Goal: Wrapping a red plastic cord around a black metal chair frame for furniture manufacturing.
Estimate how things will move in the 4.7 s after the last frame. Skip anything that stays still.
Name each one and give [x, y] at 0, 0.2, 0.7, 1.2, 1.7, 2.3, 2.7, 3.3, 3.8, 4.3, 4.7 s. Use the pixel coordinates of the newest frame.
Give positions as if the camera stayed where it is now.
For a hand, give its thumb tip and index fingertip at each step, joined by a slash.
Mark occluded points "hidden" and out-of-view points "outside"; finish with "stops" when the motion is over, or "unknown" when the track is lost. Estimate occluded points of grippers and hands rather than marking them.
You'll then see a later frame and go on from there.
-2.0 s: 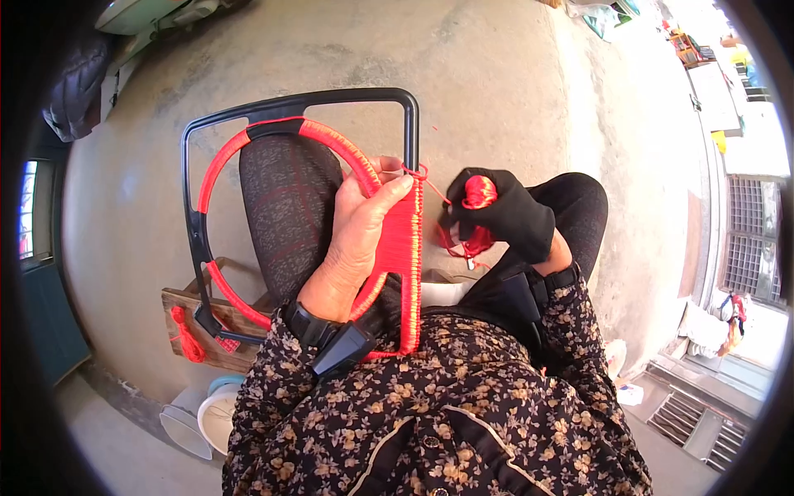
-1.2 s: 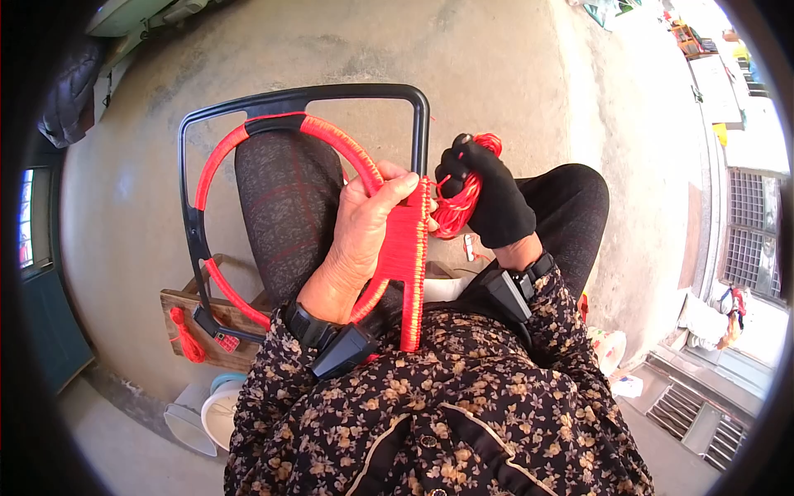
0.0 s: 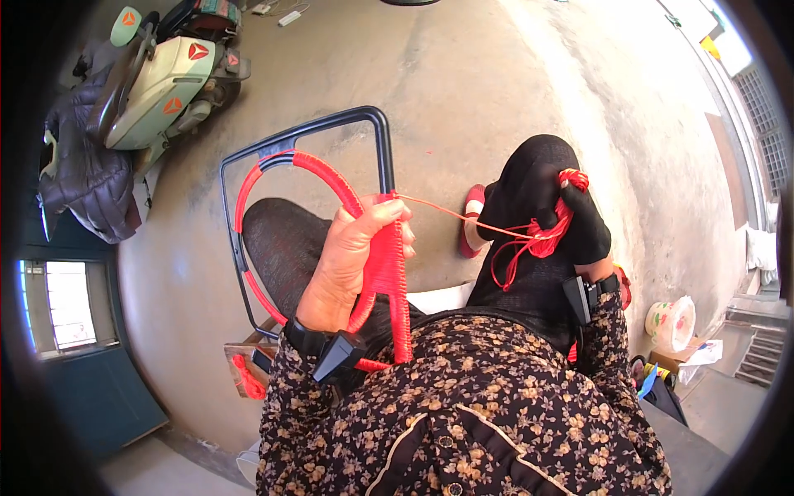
black metal chair frame with red wrapping: [320, 233] [383, 191] [383, 203] [402, 198] [411, 195] [407, 195] [378, 204] stops
bundle of red plastic cord: [555, 221] [570, 217] [557, 215] [550, 235] [548, 245] [541, 239] [475, 219] [208, 471] [339, 202] [444, 163] [510, 269]
left hand: [394, 201]/[401, 209] [488, 221]/[487, 181] [421, 264]/[398, 205] [426, 217]/[407, 187] [441, 215]/[421, 188] [438, 210]/[426, 198] [460, 277]/[445, 195] [205, 474]/outside [331, 214]/[323, 194] [373, 217]/[368, 208] [349, 209]/[365, 222]
right hand: [567, 185]/[541, 177] [590, 178]/[564, 170] [576, 183]/[554, 175] [568, 190]/[539, 187] [556, 207]/[525, 205] [552, 193]/[521, 195] [446, 233]/[439, 171] [420, 330]/[391, 287] [410, 192]/[404, 164] [461, 186]/[462, 148] [512, 235]/[473, 235]

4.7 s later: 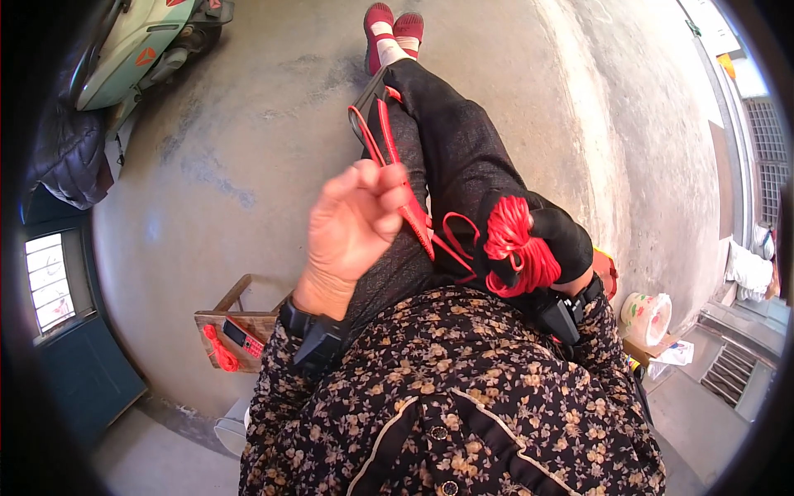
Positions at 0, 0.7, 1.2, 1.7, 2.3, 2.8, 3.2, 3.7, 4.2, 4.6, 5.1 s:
bundle of red plastic cord: [519, 248] [446, 268] [451, 249] [419, 194] [414, 210] [435, 140] [399, 168] [501, 129] [403, 159] [363, 171] [302, 310]
left hand: [347, 162]/[364, 179] [352, 157]/[349, 131] [348, 204]/[349, 198] [336, 254]/[339, 255] [327, 294]/[336, 307] [352, 169]/[364, 145] [388, 170]/[391, 147] [394, 174]/[395, 148] [362, 145]/[375, 141] [330, 155]/[347, 148] [235, 240]/[275, 280]
right hand: [527, 213]/[481, 206] [440, 283]/[437, 266] [432, 262]/[430, 236] [395, 201]/[388, 172] [390, 216]/[385, 196] [435, 140]/[435, 115] [417, 166]/[420, 131] [517, 131]/[512, 101] [460, 160]/[451, 122] [483, 202]/[469, 174] [470, 199]/[465, 140]

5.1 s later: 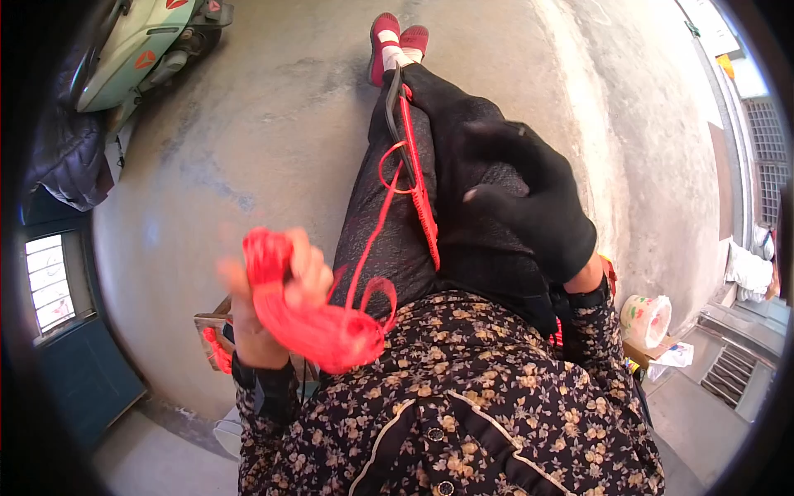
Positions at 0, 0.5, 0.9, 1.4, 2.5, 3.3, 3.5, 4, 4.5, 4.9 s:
bundle of red plastic cord: [304, 310] [301, 258] [397, 187] [336, 189] [398, 160] [639, 262] [595, 254] [463, 214] [611, 159] [487, 143]
left hand: [237, 240]/[278, 281] [308, 253]/[309, 232] [424, 200]/[400, 173] [354, 177]/[349, 155] [357, 141]/[365, 129] [420, 275]/[433, 279] [334, 215]/[356, 237] [360, 293]/[368, 303] [329, 268]/[341, 275] [357, 165]/[360, 126]
right hand: [471, 198]/[465, 140] [447, 277]/[442, 269] [478, 281]/[468, 286] [497, 250]/[486, 236] [426, 162]/[420, 126] [627, 151]/[562, 121] [557, 180]/[514, 158] [444, 169]/[431, 181] [641, 132]/[623, 126] [496, 122]/[491, 93]

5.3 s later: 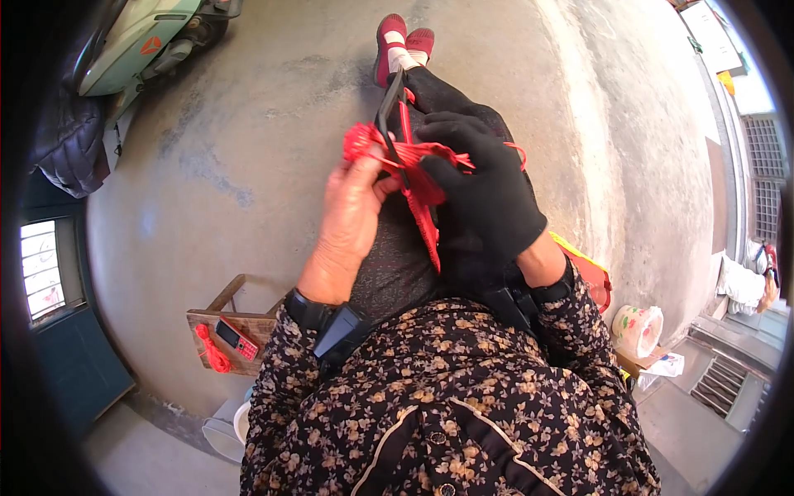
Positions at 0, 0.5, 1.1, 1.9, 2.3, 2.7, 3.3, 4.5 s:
bundle of red plastic cord: [395, 155] [274, 343] [269, 238] [297, 132] [411, 150] [579, 347] [432, 201] [343, 143]
left hand: [371, 148]/[383, 138] [290, 359]/[289, 350] [270, 224]/[265, 200] [306, 153]/[294, 122] [393, 173]/[386, 156] [363, 190]/[396, 202] [327, 293]/[341, 286] [294, 142]/[321, 128]
right hand: [430, 165]/[422, 138] [471, 194]/[474, 141] [470, 292]/[444, 293] [476, 133]/[476, 107] [421, 167]/[416, 137] [595, 346]/[538, 326] [420, 221]/[431, 187] [462, 163]/[470, 105]

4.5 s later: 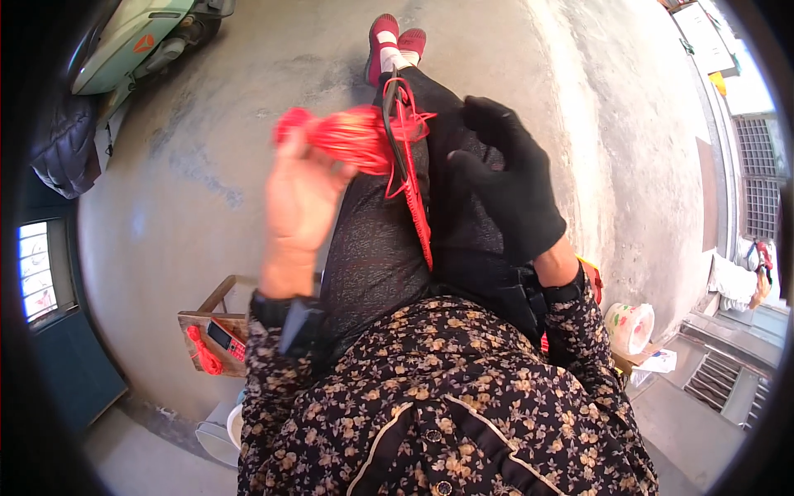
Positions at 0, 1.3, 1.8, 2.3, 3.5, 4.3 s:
bundle of red plastic cord: [341, 139] [349, 179] [408, 151] [561, 338] [435, 138] [222, 378]
left hand: [293, 136]/[320, 123] [366, 167]/[357, 148] [390, 175]/[386, 152] [359, 167]/[401, 190] [397, 166]/[400, 134] [167, 416]/[195, 384]
right hand: [458, 161]/[468, 104] [546, 213]/[525, 199] [417, 167]/[414, 142] [593, 328]/[527, 310] [461, 153]/[457, 131] [378, 246]/[374, 214]

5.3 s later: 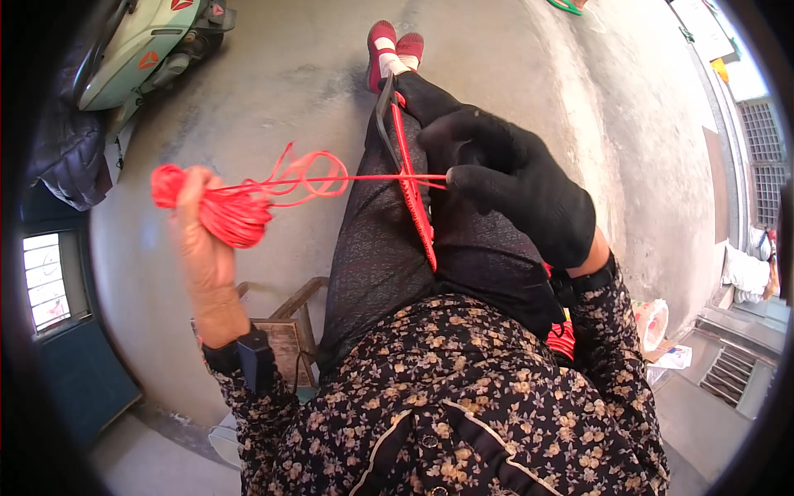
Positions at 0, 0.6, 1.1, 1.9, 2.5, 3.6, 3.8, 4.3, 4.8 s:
bundle of red plastic cord: [217, 205] [332, 148] [463, 140] [491, 218] [504, 201] [287, 194] [218, 360] [244, 250] [361, 182]
left hand: [200, 175]/[206, 170] [333, 170]/[330, 143] [357, 201]/[358, 190] [315, 219]/[347, 234] [336, 262]/[346, 284] [244, 179]/[263, 170] [162, 374]/[184, 364] [235, 219]/[246, 208] [392, 186]/[375, 183]
right hand: [451, 175]/[439, 160] [400, 168]/[394, 144] [504, 123]/[476, 86] [471, 202]/[469, 175] [494, 165]/[481, 162] [447, 135]/[453, 102] [395, 167]/[382, 121] [471, 321]/[456, 309] [529, 334]/[512, 329]

